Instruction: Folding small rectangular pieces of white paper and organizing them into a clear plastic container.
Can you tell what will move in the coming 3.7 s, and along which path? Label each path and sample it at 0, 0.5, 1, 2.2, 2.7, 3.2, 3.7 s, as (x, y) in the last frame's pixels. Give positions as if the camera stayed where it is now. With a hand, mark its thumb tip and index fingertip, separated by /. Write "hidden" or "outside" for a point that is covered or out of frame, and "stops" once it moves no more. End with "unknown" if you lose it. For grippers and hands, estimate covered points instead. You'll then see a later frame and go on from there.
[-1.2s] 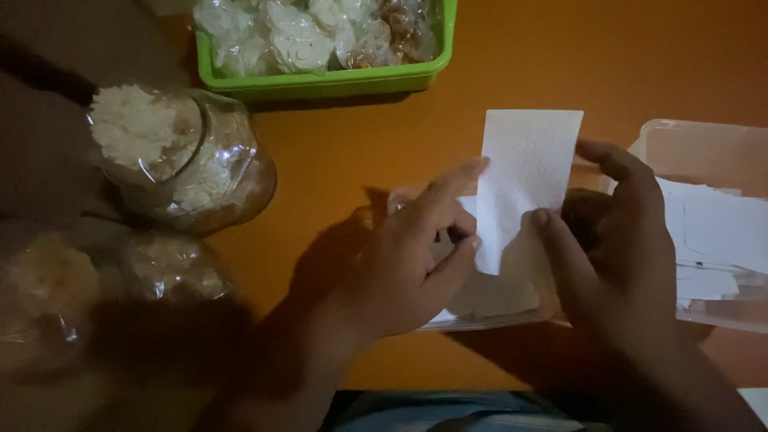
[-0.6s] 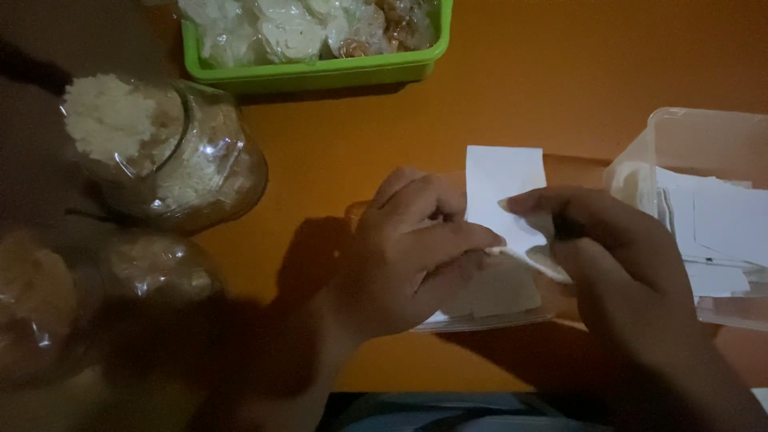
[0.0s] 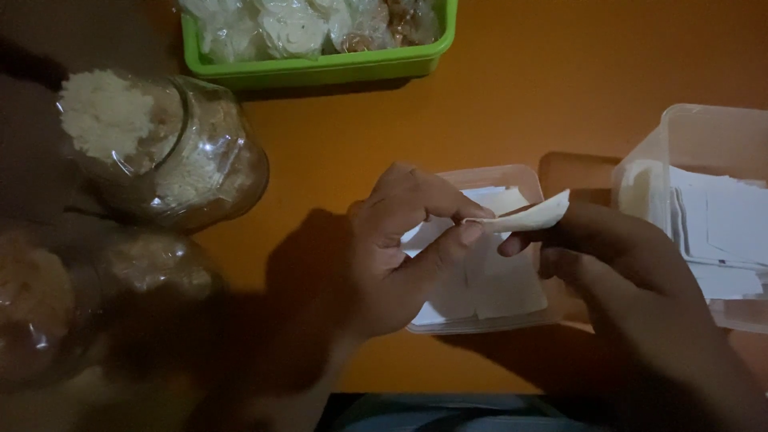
small rectangular white paper: (522, 218) (517, 222) (505, 217) (509, 243) (519, 209) stops
left hand: (471, 226)/(479, 220) (469, 226)/(465, 216) (467, 220)/(448, 145) (448, 230)/(472, 208) (497, 247)/(464, 252) (494, 267)/(479, 176) (485, 262)/(507, 255)
right hand: (555, 259)/(504, 246) (531, 234)/(512, 243) (540, 219)/(547, 258) (570, 252)/(534, 211) (546, 203)/(561, 226) (516, 237)/(537, 222) (542, 198)/(543, 230)

